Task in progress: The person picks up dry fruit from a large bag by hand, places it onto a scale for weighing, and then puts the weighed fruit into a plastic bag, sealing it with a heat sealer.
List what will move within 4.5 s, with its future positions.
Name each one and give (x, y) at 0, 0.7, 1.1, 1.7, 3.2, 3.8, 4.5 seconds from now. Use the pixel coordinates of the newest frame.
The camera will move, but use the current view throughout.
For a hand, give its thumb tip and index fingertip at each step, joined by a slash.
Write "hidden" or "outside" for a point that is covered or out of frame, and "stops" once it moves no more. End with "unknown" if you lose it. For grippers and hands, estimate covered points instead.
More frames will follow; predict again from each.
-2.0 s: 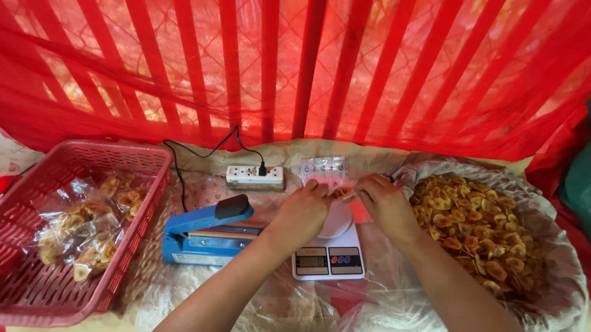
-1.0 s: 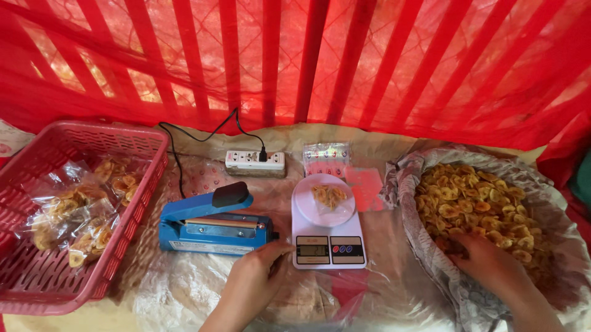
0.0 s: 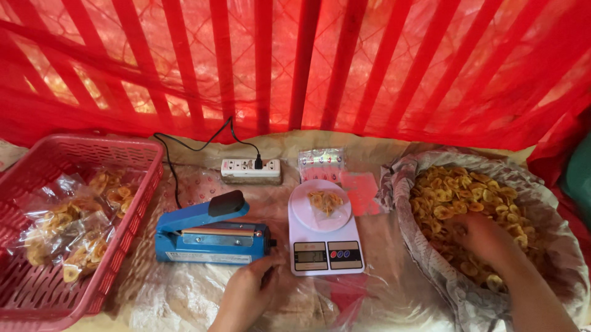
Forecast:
orange-yellow banana chip: hidden (374, 219) (329, 225) stops
yellow banana chip: hidden hidden hidden hidden (444, 213) (323, 217) (323, 217)
left hand: (276, 272)/(280, 260) (309, 245)/(315, 225) (299, 242)/(309, 229) (300, 238)/(312, 226) (294, 239)/(307, 227) (295, 241)/(305, 230) (291, 233)/(301, 223)
right hand: (451, 237)/(450, 222) (377, 230)/(372, 219) (343, 230)/(340, 222) (438, 221)/(438, 211) (446, 216)/(443, 208) (360, 228)/(358, 218) (428, 212)/(423, 199)

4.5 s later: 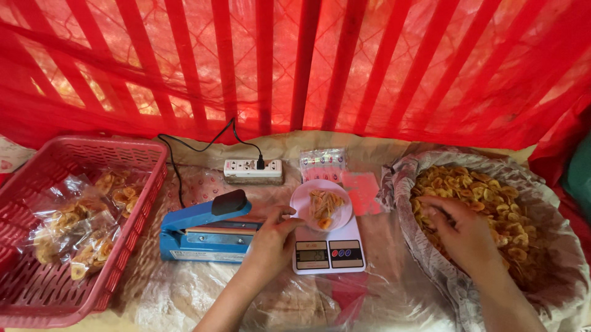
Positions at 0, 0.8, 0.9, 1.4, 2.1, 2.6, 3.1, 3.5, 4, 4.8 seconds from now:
yellow banana chip: (323, 216) hidden hidden hidden (461, 207) (477, 217) hidden hidden hidden hidden
golden banana chip: hidden hidden hidden hidden hidden hidden hidden hidden (372, 264) (317, 221)
left hand: (292, 232)/(302, 222) (304, 243)/(317, 224) (305, 244)/(315, 223) (303, 245)/(313, 222) (296, 244)/(311, 228) (294, 248)/(310, 230) (292, 248)/(312, 231) (296, 247)/(312, 230) (293, 244)/(311, 228) (292, 246)/(308, 231)
right hand: (428, 211)/(424, 197) (335, 237)/(328, 225) (325, 233)/(325, 223) (323, 229)/(329, 226) (478, 212)/(483, 210) (497, 211)/(503, 201) (443, 215)/(434, 202) (420, 213)/(424, 207) (385, 263)/(376, 256) (391, 231)/(385, 217)

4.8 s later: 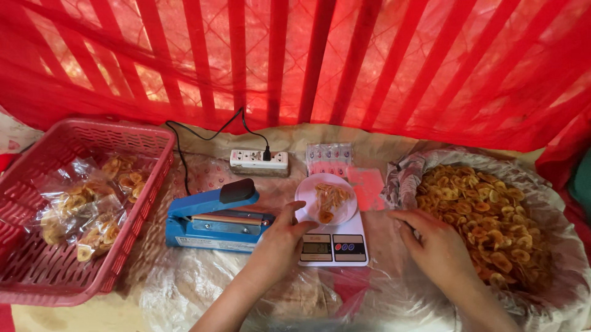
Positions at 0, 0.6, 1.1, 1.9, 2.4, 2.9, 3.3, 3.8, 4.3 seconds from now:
small clear plastic bag of banana chips: (331, 201) (332, 200) (343, 220) (348, 233) (352, 221) (331, 222) (317, 221) (317, 226) (314, 230)
left hand: (299, 239)/(315, 225) (313, 234)/(327, 215) (321, 205)/(323, 198) (331, 216)/(327, 207) (335, 209)/(345, 208) (308, 204)/(324, 202) (291, 202)/(306, 199) (293, 206)/(308, 204) (298, 207)/(306, 208)
right hand: (400, 228)/(393, 214) (358, 241)/(339, 215) (373, 212)/(375, 207) (368, 215)/(367, 207) (367, 198)/(362, 176) (355, 205)/(349, 203) (340, 212)/(337, 202) (335, 211)/(331, 207) (336, 215)/(330, 209)

